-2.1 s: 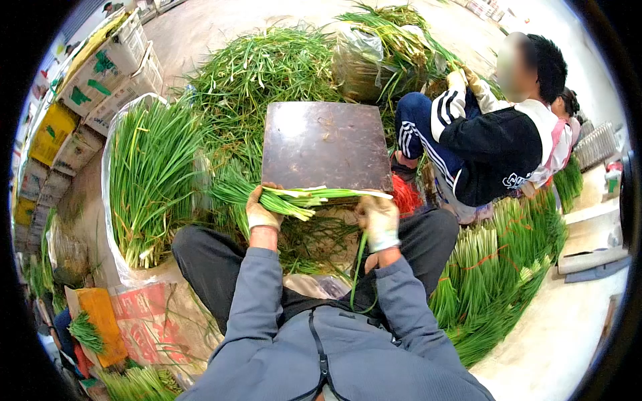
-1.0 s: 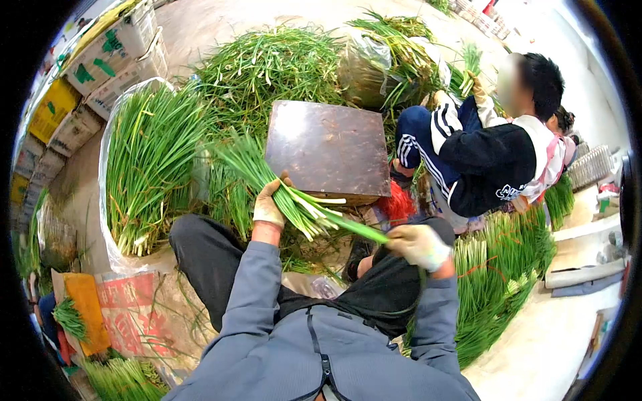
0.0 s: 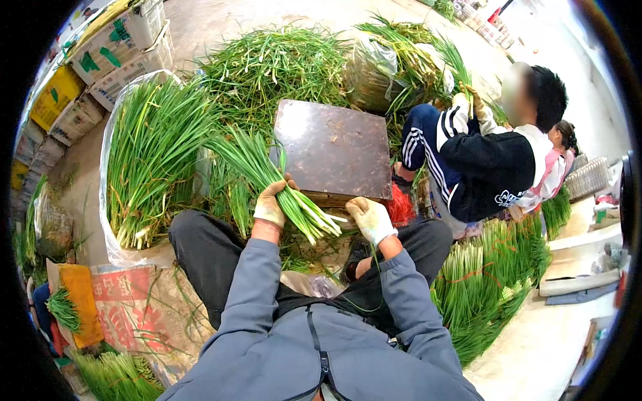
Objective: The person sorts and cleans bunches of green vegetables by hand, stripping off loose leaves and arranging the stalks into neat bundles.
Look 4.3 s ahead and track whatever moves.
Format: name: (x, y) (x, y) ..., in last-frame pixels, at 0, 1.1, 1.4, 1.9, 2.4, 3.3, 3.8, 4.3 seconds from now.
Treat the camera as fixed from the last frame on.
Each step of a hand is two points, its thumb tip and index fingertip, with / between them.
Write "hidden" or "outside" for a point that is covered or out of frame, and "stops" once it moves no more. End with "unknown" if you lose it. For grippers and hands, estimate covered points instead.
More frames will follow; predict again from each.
small bunch of trimmed green stalks: (271, 183) (261, 182) (265, 185) (322, 129) (289, 153) (322, 162) stops
left hand: (282, 183)/(284, 175) (286, 185)/(283, 184) (283, 183)/(280, 182) (352, 177)/(347, 164) (290, 189)/(298, 193) (318, 199)/(326, 201) (311, 192)/(325, 194) (306, 191)/(324, 191)
right hand: (350, 206)/(351, 205) (315, 227)/(316, 221) (370, 199)/(373, 197) (329, 203)/(352, 171) (294, 189)/(297, 176) (329, 199)/(330, 201) (330, 198)/(327, 201) (324, 273)/(322, 278)

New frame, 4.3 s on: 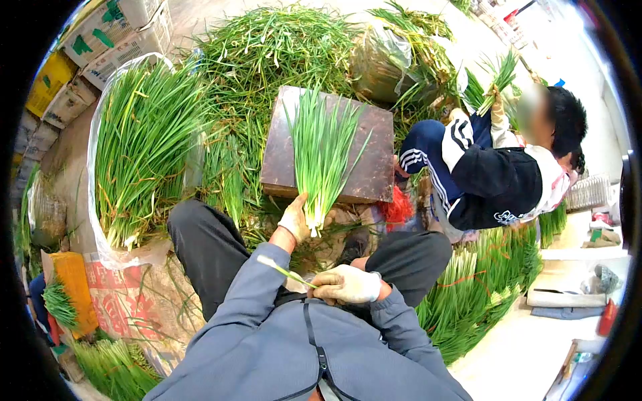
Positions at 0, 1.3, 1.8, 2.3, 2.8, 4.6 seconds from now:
left hand: (304, 194)/(323, 194) (305, 195)/(318, 196) (302, 195)/(316, 199) (301, 193)/(315, 194) (304, 194)/(320, 194) (316, 199)/(321, 198)
right hand: (318, 295)/(315, 297) (323, 295)/(322, 293) (308, 206)/(316, 201) (317, 204)/(326, 196) (326, 201)/(325, 197) (302, 169)/(305, 146)

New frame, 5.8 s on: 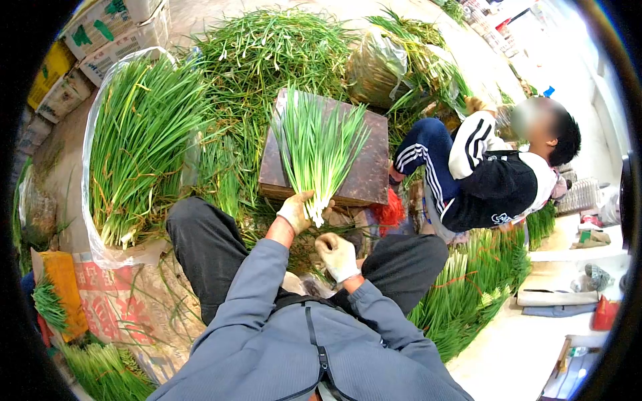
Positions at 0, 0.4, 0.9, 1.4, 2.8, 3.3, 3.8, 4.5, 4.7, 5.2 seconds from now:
small bunch of trimmed green stalks: (318, 158) (316, 159) (315, 159) (312, 154) (310, 153) (285, 155) (285, 153) (299, 160) (298, 160) (293, 158)
red tying string: hidden hidden hidden hidden (445, 284) (482, 210) (349, 192) (354, 199) stops
left hand: (311, 191)/(325, 190) (310, 193)/(324, 193) (310, 194)/(318, 196) (315, 204)/(316, 205) (320, 199)/(323, 200) (303, 194)/(309, 189) (308, 197)/(307, 191) (316, 205)/(316, 201) (318, 206)/(318, 202) (318, 200)/(317, 196)
right hand: (316, 243)/(320, 240) (320, 224)/(322, 221) (330, 254)/(326, 246) (431, 271)/(424, 269) (409, 292)/(406, 294) (438, 200)/(435, 198) (314, 200)/(312, 197) (324, 205)/(322, 203) (324, 207)/(321, 208) (337, 195)/(334, 189)

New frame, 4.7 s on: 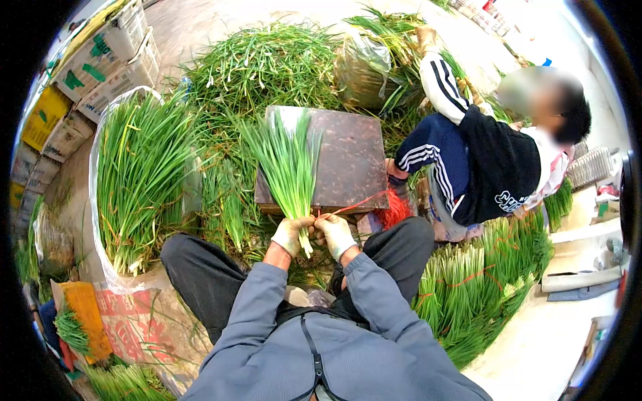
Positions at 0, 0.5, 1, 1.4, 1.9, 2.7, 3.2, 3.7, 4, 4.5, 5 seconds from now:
small bunch of trimmed green stalks: (290, 175) (284, 175) (243, 141) (330, 142) (328, 154) stops
red tying string: (346, 209) (345, 204) (339, 182) (340, 178) (349, 179) stops
large bunch of untrimmed green stalks: (230, 211) (230, 211) (230, 211) (230, 211) (230, 211) (220, 203) (235, 202) (238, 212) (234, 209) (210, 224) (175, 213)
left hand: (310, 220)/(311, 216) (309, 215)/(309, 211) (278, 183)/(275, 177) (339, 188)/(336, 183) (273, 198)/(260, 191) (227, 234)/(211, 236) (212, 233)/(213, 233) (188, 248)/(208, 229) (188, 257)/(217, 223) (214, 259)/(214, 209) (175, 221)/(180, 208)
right hand: (317, 221)/(314, 221) (327, 207)/(325, 201) (346, 176)/(340, 178) (335, 177)/(333, 178) (335, 203)/(342, 201) (229, 226)/(238, 223) (244, 227)/(243, 227) (287, 269)/(270, 247) (298, 284)/(273, 258) (286, 303)/(257, 272) (237, 264)/(230, 251)

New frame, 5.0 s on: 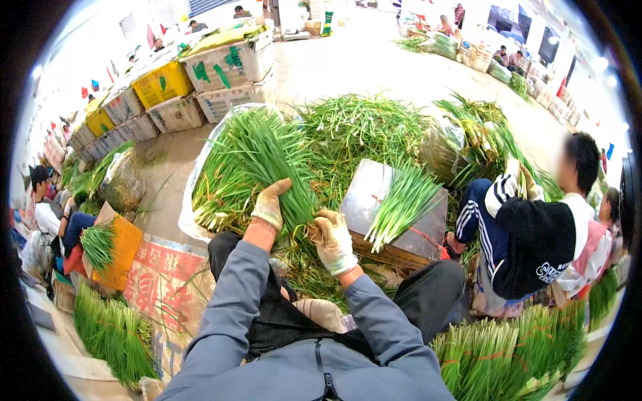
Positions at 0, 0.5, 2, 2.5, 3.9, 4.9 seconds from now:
large bunch of untrimmed green stalks: (283, 185) (260, 193) (264, 182) (249, 179) (282, 203) (245, 191)
left hand: (289, 181)/(294, 178) (236, 156)/(238, 154) (259, 176)/(265, 175) (248, 174)/(257, 169) (276, 187)/(284, 190) (233, 175)/(236, 171)
right hand: (314, 234)/(317, 217) (361, 243)/(354, 240) (320, 192)/(318, 190) (308, 231)/(310, 229) (330, 216)/(337, 213) (325, 232)/(329, 217)

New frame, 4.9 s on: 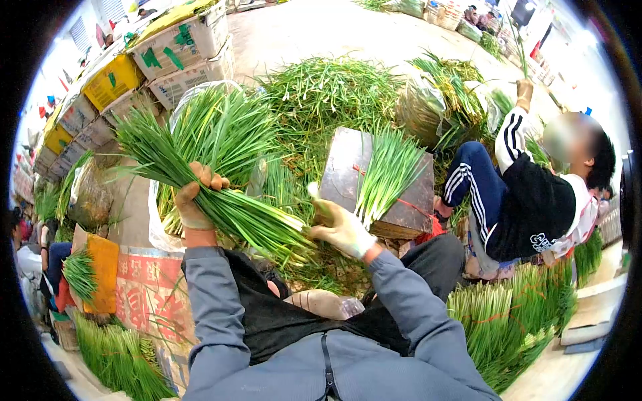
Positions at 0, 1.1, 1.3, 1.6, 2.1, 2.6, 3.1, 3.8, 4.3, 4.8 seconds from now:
large bunch of untrimmed green stalks: (213, 195) (184, 201) (180, 207) (178, 205) (190, 180) (204, 189) (185, 184) (170, 183) (193, 160) (192, 173)
left hand: (194, 186)/(197, 177) (162, 202)/(165, 181) (162, 209)/(164, 181) (147, 212)/(146, 178) (161, 168)/(160, 149) (181, 169)/(178, 154) (159, 171)/(156, 159) (162, 178)/(158, 156) (186, 164)/(185, 136) (164, 163)/(160, 147)
right hand: (314, 228)/(315, 207) (271, 225)/(271, 216) (288, 237)/(288, 232) (339, 264)/(336, 256) (284, 184)/(289, 164) (330, 219)/(326, 217) (372, 274)/(374, 271) outside (245, 176)/(252, 169) (317, 194)/(321, 187)

